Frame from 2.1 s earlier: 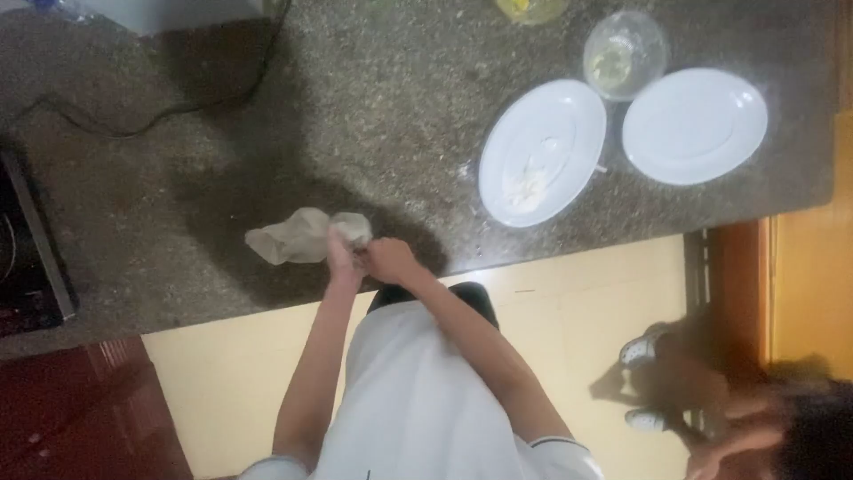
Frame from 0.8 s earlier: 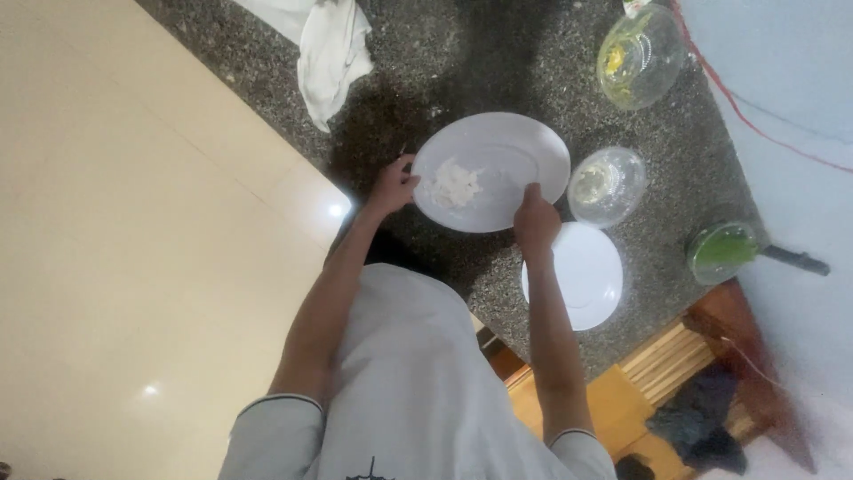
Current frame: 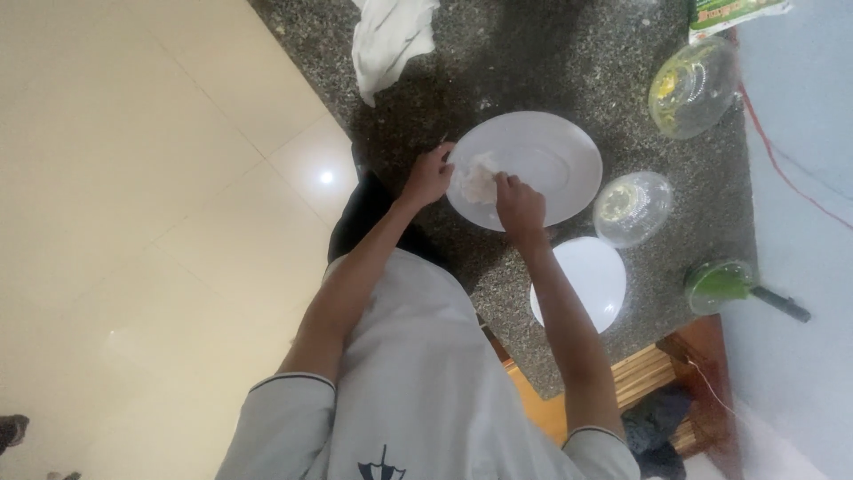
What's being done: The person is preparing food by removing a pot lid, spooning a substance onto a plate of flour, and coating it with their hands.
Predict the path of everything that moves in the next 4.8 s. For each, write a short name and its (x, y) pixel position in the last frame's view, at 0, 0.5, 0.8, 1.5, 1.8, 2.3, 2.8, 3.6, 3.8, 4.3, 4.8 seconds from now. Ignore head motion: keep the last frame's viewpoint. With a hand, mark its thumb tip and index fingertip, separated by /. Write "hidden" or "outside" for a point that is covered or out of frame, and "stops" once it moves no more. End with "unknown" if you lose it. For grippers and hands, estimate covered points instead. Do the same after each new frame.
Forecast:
white plastic spoon: (490, 177) (493, 185) (494, 190) (497, 202) hidden hidden hidden hidden hidden hidden hidden
left hand: (451, 162)/(456, 146) (447, 164)/(453, 145) (443, 164)/(449, 148) (447, 175)/(442, 172) (455, 190)/(449, 190) (453, 191)/(449, 190) (458, 193)/(454, 192) (459, 194)/(456, 194) (457, 193)/(456, 193) (462, 191)/(458, 190) (469, 184)/(463, 190)
right hand: (502, 187)/(503, 177) (510, 172)/(513, 171) (501, 175)/(503, 178) (504, 227)/(499, 208) (510, 216)/(513, 214) (504, 210)/(513, 194) (502, 197)/(510, 210) (516, 197)/(526, 183) (497, 195)/(500, 176) (501, 187)/(502, 186) (497, 221)/(492, 195)

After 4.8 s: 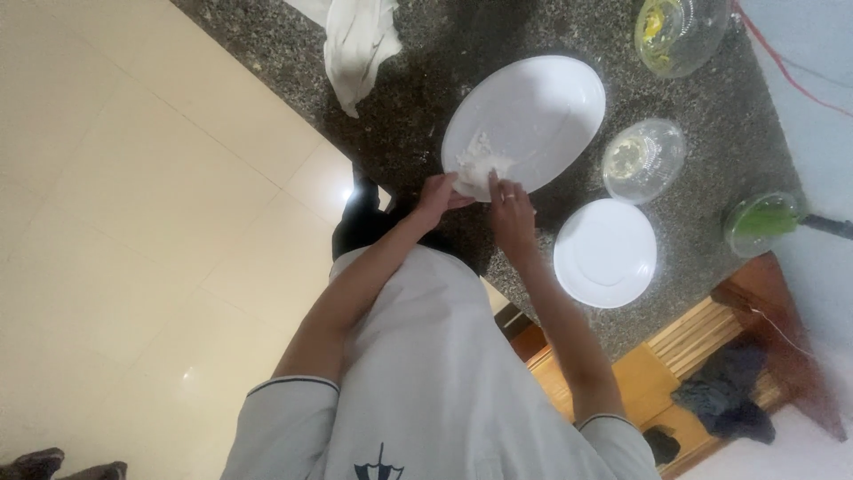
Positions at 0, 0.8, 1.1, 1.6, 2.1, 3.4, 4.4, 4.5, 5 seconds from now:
left hand: (466, 168)/(464, 175) (458, 174)/(458, 177) (458, 173)/(457, 178) (457, 172)/(457, 177) (461, 170)/(455, 172) (452, 169)/(453, 169) (451, 165)/(448, 164) stops
right hand: (503, 199)/(491, 174) (491, 157)/(510, 180) (476, 163)/(508, 178) (521, 169)/(525, 174) (498, 184)/(505, 165) (502, 149)/(496, 133) (494, 155)/(489, 142) (495, 159)/(488, 150) (484, 153)/(472, 151)

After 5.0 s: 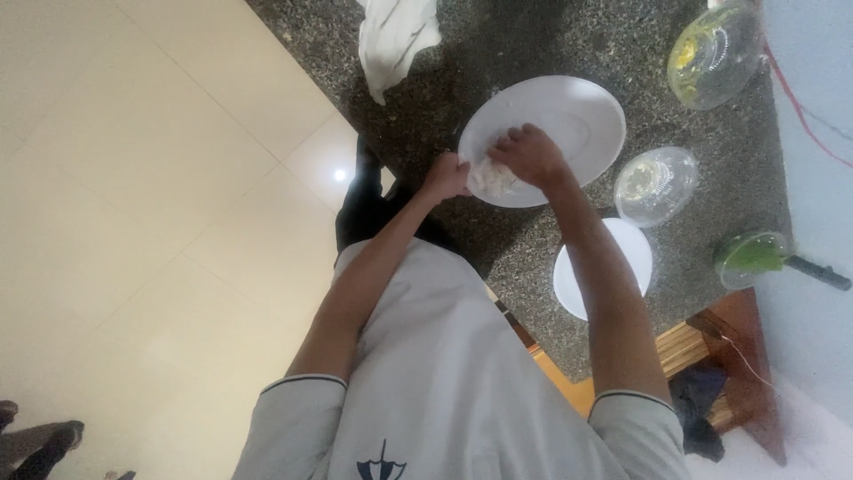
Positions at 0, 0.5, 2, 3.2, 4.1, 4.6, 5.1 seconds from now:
left hand: (466, 160)/(461, 161) (466, 159)/(464, 159) (240, 75)/(276, 74) unknown
right hand: (508, 157)/(496, 154) (517, 159)/(526, 158) (538, 163)/(550, 156) unknown

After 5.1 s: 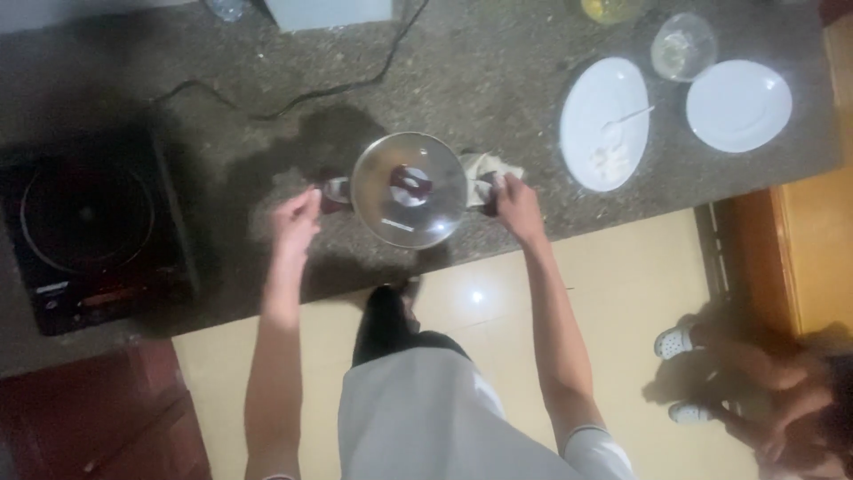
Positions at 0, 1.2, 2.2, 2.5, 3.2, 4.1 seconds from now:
white plastic spoon: (626, 117) (626, 117) (642, 103) (639, 99) (607, 110) (583, 123)
two-handled metal pot: (408, 192) (520, 131) (533, 123) stops
glass pot lid: (409, 188) (522, 128) (558, 113) (565, 104) (469, 180) (449, 181)
left hand: (320, 190)/(314, 191) (458, 100)/(450, 102) (555, 103)/(559, 115) (556, 101)/(558, 126) (457, 184)/(462, 212) (462, 111)/(443, 124)
right hand: (500, 186)/(498, 184) (584, 146)/(581, 159) (667, 106)/(668, 109) (663, 110)/(653, 112) (632, 114)/(625, 127) (614, 121)/(615, 116)

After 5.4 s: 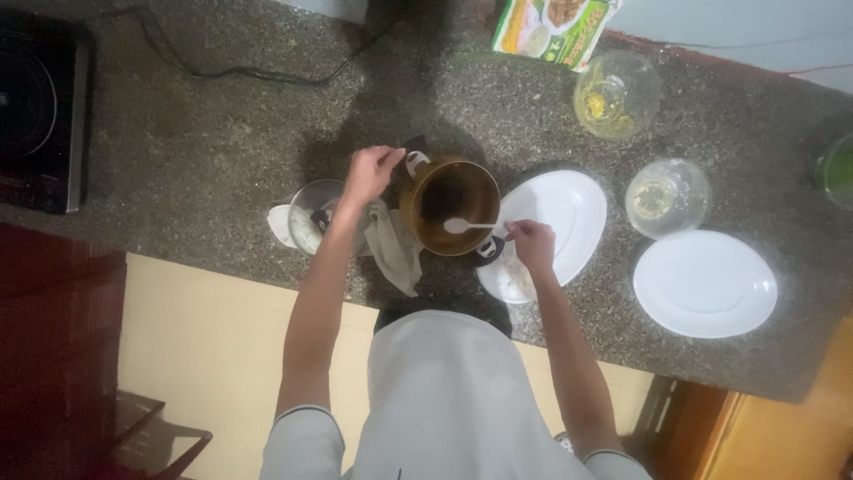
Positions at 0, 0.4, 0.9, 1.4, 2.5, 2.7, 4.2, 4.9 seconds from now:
white plastic spoon: (475, 227) (474, 230) (506, 245) (557, 286) (494, 232) (484, 226) (557, 285) (560, 294)
left hand: (403, 153)/(403, 159) (398, 152)/(398, 158) (395, 152)/(396, 157) (397, 152)/(395, 158) (395, 156)/(395, 167) (396, 160)/(393, 168) (380, 160)/(380, 170) (380, 158)/(381, 169)
right hand: (511, 225)/(508, 227) (514, 231)/(511, 232) (546, 253)/(543, 255) (581, 291)/(577, 296) (524, 241)/(522, 241) (517, 235)/(514, 235) (579, 290)/(576, 295) (590, 302)/(586, 305)

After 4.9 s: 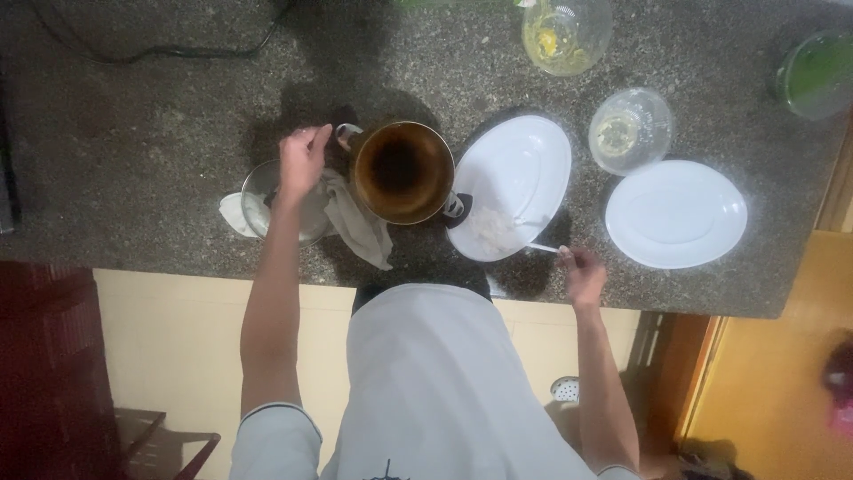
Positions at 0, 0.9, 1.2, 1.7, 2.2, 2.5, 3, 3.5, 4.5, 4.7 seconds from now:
white plastic spoon: (536, 245) (540, 224) (535, 217) stops
two-handled metal pot: (403, 172) (399, 171) (398, 169) (400, 166) (400, 166) (400, 166) (400, 166) (400, 166) (389, 166) (357, 158)
glass pot lid: (283, 200) (283, 200) (283, 200) (283, 200) (287, 203) (277, 191) (400, 162) (399, 165) (391, 162) (360, 153)
left hand: (325, 127)/(329, 140) (320, 134)/(327, 149) (323, 122)/(329, 139) (278, 169)/(255, 172) (288, 203)/(284, 219) (273, 194)/(271, 220) (411, 170)/(394, 181) (407, 168)/(389, 177) (310, 122)/(313, 126) (262, 121)/(268, 123)
right hand: (564, 249)/(561, 252) (563, 226)/(560, 232) (525, 208)/(536, 198) (446, 207)/(457, 201) (470, 192)/(481, 197) (469, 196)/(475, 200) (462, 203)/(466, 201) (461, 202)/(466, 203) (469, 189)/(462, 200) (441, 168)/(438, 180)

